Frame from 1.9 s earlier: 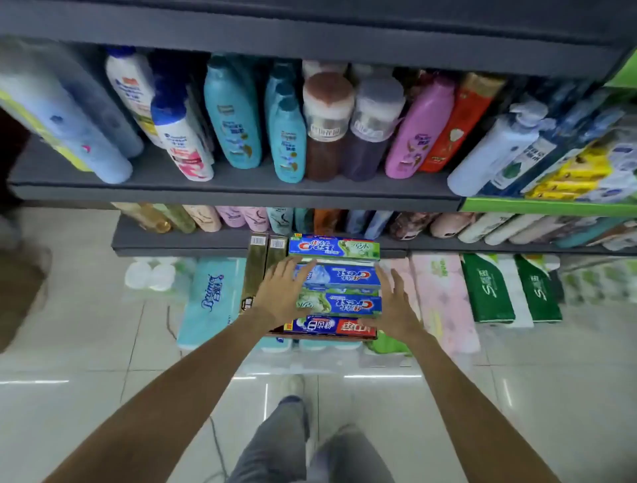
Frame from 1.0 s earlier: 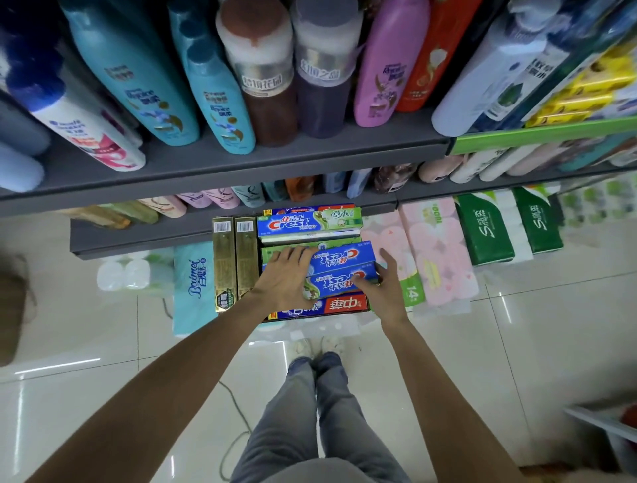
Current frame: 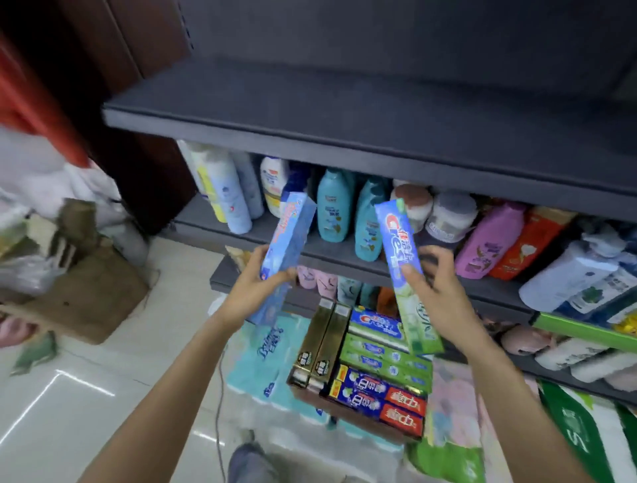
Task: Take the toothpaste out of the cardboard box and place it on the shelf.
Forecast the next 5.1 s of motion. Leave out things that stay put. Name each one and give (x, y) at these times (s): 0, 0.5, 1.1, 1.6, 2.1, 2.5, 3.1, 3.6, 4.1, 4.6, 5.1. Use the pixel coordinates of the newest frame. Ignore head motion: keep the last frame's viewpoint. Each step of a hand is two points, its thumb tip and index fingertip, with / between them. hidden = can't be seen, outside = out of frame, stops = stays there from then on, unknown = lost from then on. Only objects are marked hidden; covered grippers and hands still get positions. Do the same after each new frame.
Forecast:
light blue Crest toothpaste box: (283, 257) (153, 80) (136, 50) (177, 8) (206, 54) (211, 63) (206, 55) stops
green and blue Crest toothpaste box: (408, 277) (253, 61) (235, 53) stops
green and blue Crest toothpaste box: (378, 327) (378, 327) (378, 327) (378, 327) (378, 327) (378, 327) (378, 327) (378, 327) (398, 331) (373, 318) (346, 308)
green and blue Crest toothpaste box: (385, 370) (385, 370) (385, 370) (385, 370) (385, 370) (385, 370) (385, 370) (385, 370) (385, 370) (385, 370) (368, 349)
left hand: (291, 275)/(282, 260) (153, 87)/(158, 78) (132, 30)/(140, 38) (182, 1)/(189, 8) (179, 50)/(167, 26) (186, 68)/(186, 47) (203, 85)/(217, 83) (346, 323)/(356, 309) (375, 339)/(384, 310) (356, 332)/(350, 314) (337, 320)/(326, 312)
right hand: (401, 267)/(413, 253) (259, 67)/(251, 44) (234, 51)/(224, 40) (190, 32)/outside (225, 48)/(214, 29) (229, 58)/(223, 45) (243, 96)/(245, 98) (410, 369)/(408, 351) (408, 369)/(445, 353) (400, 402)/(411, 377) (391, 386)/(389, 351)

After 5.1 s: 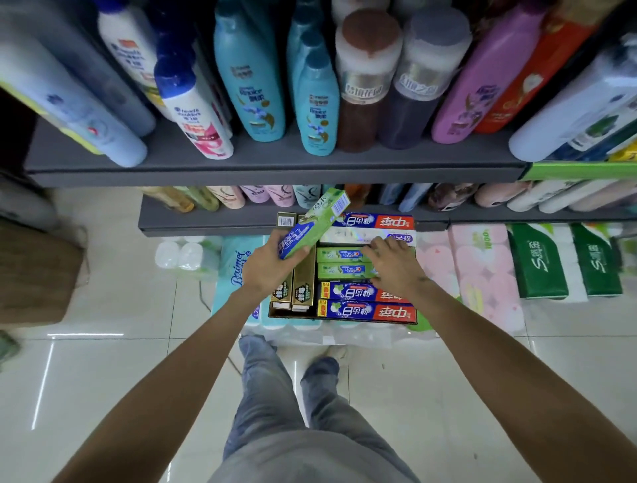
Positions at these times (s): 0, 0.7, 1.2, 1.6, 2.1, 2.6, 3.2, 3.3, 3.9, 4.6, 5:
green and blue Crest toothpaste box: (312, 225) (234, 190) outside outside outside outside outside outside outside stops
green and blue Crest toothpaste box: (350, 270) (372, 241) outside outside outside outside outside outside outside outside outside
left hand: (305, 244)/(290, 235) (247, 237)/(227, 207) outside outside outside outside outside outside outside (85, 56)/(121, 63) (318, 258)/(323, 233)
right hand: (380, 287)/(370, 253) (368, 240)/(358, 215) unknown

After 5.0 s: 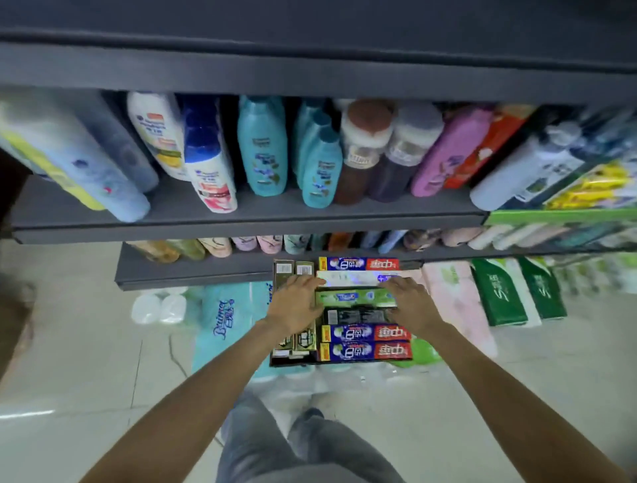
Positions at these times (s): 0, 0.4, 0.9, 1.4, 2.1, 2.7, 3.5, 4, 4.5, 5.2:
green and blue Crest toothpaste box: (355, 298) (360, 296) (334, 217) outside outside outside hidden hidden hidden outside
red and blue Zhonghua toothpaste box: (365, 333) (365, 333) (365, 333) (365, 333) (365, 333) (365, 333) (365, 333) (365, 333) (373, 313) (345, 136)
pair of red and blue Zhonghua toothpaste boxes: (365, 351) (365, 351) (365, 351) (365, 351) (365, 351) (365, 351) (365, 351) (365, 351) (370, 335) (289, 165)
left hand: (322, 302)/(324, 278) (337, 307)/(329, 284) (260, 204)/(250, 176) (86, 31)/outside outside outside (272, 240)/(282, 227) (320, 319)/(297, 278) (335, 290)/(311, 269) (313, 153)/(258, 118)
right hand: (388, 308)/(379, 283) (385, 298)/(383, 279) (374, 234)/(360, 205) outside outside outside (313, 258)/(305, 254) (372, 361)/(362, 318) (381, 346)/(371, 301) (337, 175)/(336, 115)

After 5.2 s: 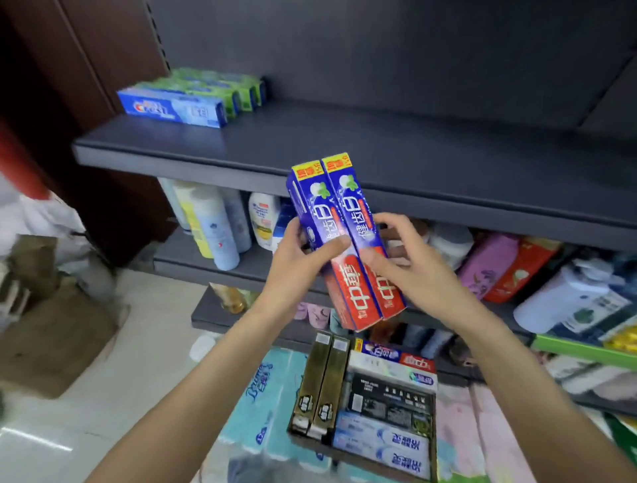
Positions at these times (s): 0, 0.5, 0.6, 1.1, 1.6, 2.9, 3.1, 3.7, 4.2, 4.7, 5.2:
red and blue Zhonghua toothpaste box: (364, 234) (358, 118) (351, 119) (347, 146) (307, 82) (317, 84) stops
pair of red and blue Zhonghua toothpaste boxes: (330, 244) (268, 113) (262, 117) (247, 101) (207, 112) (316, 100) stops
white toothpaste box with purple logo: (393, 371) (393, 371) (393, 371) (393, 371) (393, 371) (393, 371) (393, 371) (393, 371) (378, 374) (384, 379) (448, 289)
left hand: (348, 241)/(323, 217) (261, 81)/(286, 98) (257, 80)/(284, 109) (267, 87)/(256, 68) (218, 96)/(210, 62) (350, 181)/(357, 184) (364, 303)/(370, 293) (345, 392)/(312, 349) (344, 380)/(316, 350) (362, 374)/(364, 372) (422, 317)/(419, 297)
right hand: (353, 253)/(363, 222) (356, 109)/(394, 58) (348, 109)/(377, 61) (359, 150)/(344, 121) (316, 83)/(317, 65) (378, 214)/(372, 207) (400, 338)/(389, 321) (391, 388)/(386, 353) (401, 397)/(394, 368) (402, 392)/(403, 362) (441, 312)/(491, 252)

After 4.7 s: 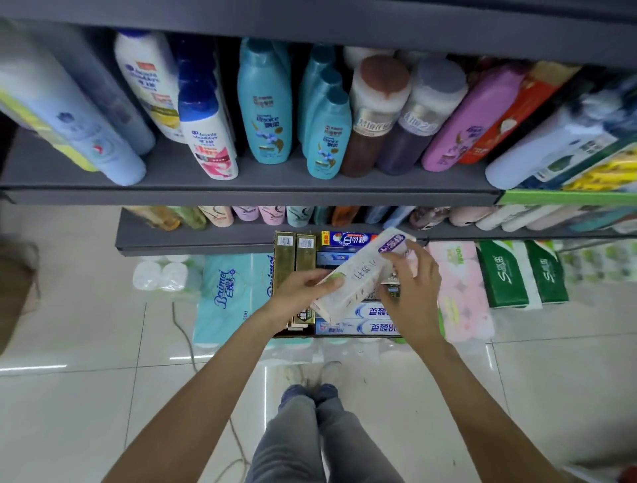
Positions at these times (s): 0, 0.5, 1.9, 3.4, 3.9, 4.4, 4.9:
white toothpaste box with purple logo: (364, 274) (534, 176) outside stops
red and blue Zhonghua toothpaste box: (352, 239) (352, 239) (352, 239) (373, 254) (366, 275) outside outside
left hand: (342, 278)/(343, 273) (430, 212)/(423, 184) outside (392, 235)/(333, 235) (376, 251)/(364, 231) outside outside
right hand: (385, 282)/(384, 254) (468, 205)/(571, 92) outside (390, 275)/(389, 247) (414, 239)/(393, 197) outside outside

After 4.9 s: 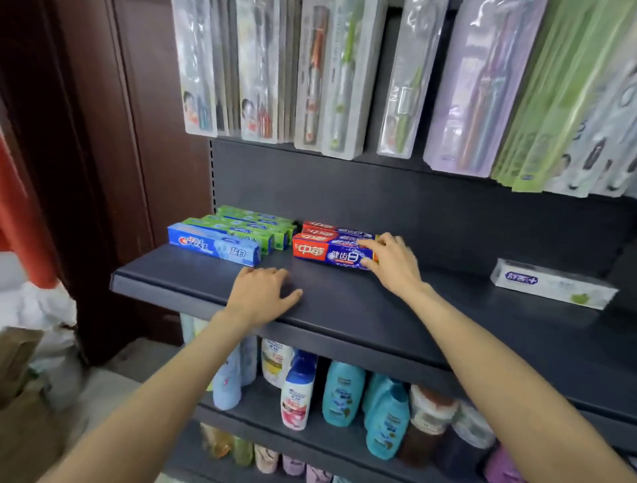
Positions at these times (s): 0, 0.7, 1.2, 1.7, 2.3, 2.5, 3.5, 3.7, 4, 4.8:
left hand: (303, 286)/(288, 275) (375, 371)/(378, 352) outside outside outside outside outside outside outside outside
right hand: (363, 257)/(362, 239) (413, 407)/(397, 398) outside outside outside outside outside outside outside outside

